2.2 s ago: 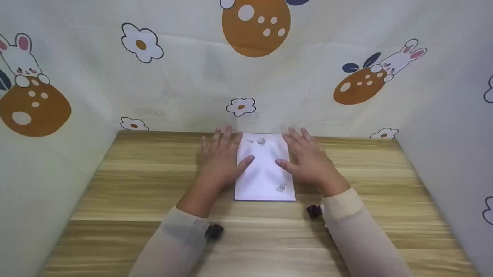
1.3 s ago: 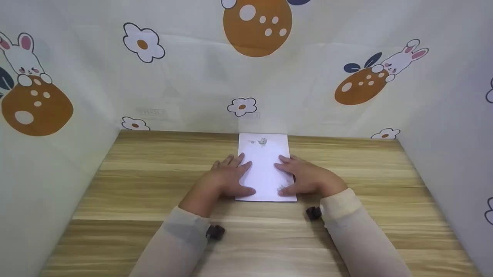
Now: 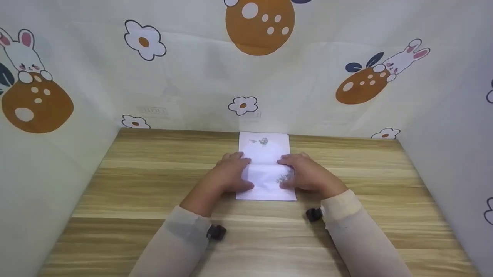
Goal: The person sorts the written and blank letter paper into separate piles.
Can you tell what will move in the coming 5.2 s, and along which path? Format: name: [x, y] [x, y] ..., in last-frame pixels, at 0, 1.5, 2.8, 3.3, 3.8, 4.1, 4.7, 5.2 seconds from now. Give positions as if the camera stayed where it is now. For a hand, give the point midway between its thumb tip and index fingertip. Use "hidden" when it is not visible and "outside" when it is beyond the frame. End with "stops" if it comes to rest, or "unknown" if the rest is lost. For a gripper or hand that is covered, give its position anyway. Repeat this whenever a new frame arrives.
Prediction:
blank white floral letter paper: [265, 165] [304, 163] [329, 169] stops
left hand: [250, 174] [272, 158] [303, 168] [282, 156] [240, 148] [239, 151] [247, 180] [246, 179]
right hand: [276, 174] [327, 156] [346, 162] [317, 154] [289, 146] [280, 152] [274, 183] [274, 181]

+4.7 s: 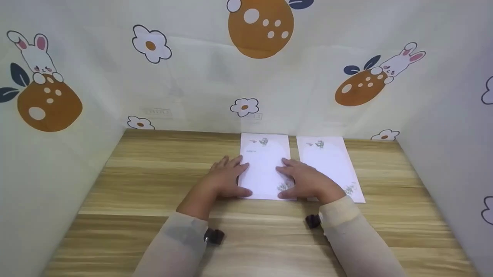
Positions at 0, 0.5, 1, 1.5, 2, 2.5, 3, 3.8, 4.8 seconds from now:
written white floral letter paper: [266, 165] [266, 165] [266, 165] [266, 165] [262, 161] [231, 162] [201, 161] stops
left hand: [248, 179] [247, 178] [247, 178] [239, 164] [232, 157] [200, 159] [171, 161] [169, 163] [233, 149]
right hand: [274, 183] [274, 181] [274, 180] [284, 165] [281, 161] [251, 162] [220, 162] [218, 166] [277, 156]

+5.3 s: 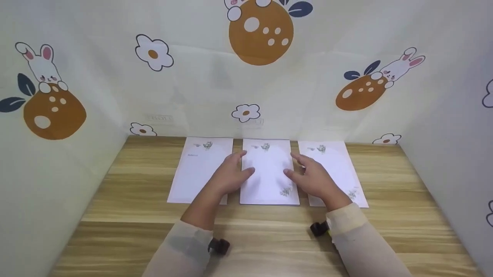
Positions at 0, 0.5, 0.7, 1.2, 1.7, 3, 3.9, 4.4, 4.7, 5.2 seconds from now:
blank white floral letter paper: [268, 171] [268, 171] [268, 171] [269, 171] [269, 170] [267, 171] [309, 168] [343, 172] [334, 173] [331, 173]
left hand: [247, 162] [255, 180] [257, 189] [255, 188] [252, 184] [238, 171] [280, 167] [314, 176] [308, 177] [308, 179]
right hand: [284, 164] [278, 180] [277, 190] [277, 190] [279, 183] [290, 170] [330, 169] [364, 175] [354, 176] [351, 176]

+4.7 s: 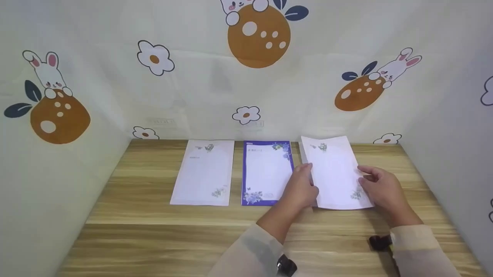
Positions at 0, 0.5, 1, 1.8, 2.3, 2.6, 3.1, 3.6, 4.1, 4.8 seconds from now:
left hand: [309, 178] [309, 179] [307, 172] [245, 158] [248, 167] [256, 175] [260, 188] [260, 186] [257, 179] [245, 167]
right hand: [355, 176] [352, 176] [342, 170] [288, 154] [284, 166] [280, 177] [278, 192] [278, 188] [280, 181] [289, 170]

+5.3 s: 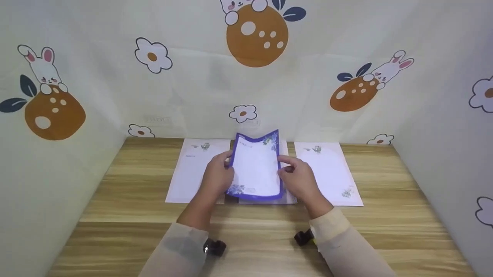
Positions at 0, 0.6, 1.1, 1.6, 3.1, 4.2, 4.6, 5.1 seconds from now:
purple-bordered letter paper: [256, 167] [222, 165] [199, 167] [201, 170] [197, 169] stops
written white floral letter paper: [284, 150] [284, 150] [284, 150] [284, 150] [284, 150] [265, 171] [266, 167] [265, 165]
left hand: [228, 161] [190, 164] [169, 166] [172, 168] [242, 158] [253, 187] [252, 186] [250, 184]
right hand: [276, 166] [244, 165] [223, 169] [217, 173] [287, 162] [277, 189] [278, 185] [277, 184]

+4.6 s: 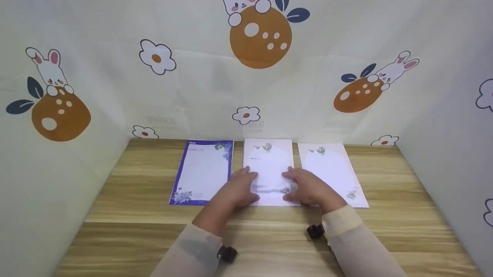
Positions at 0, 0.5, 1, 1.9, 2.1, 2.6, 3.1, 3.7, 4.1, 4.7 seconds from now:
written white floral letter paper: [270, 168] [269, 166] [269, 170] [256, 169] [246, 167] [218, 167] [204, 169] stops
left hand: [255, 187] [253, 186] [247, 175] [231, 167] [222, 165] [194, 165] [180, 167] [191, 165] [222, 165] [252, 164]
right hand: [281, 187] [281, 186] [285, 175] [273, 172] [264, 171] [236, 172] [221, 172] [224, 173] [251, 168] [288, 164]

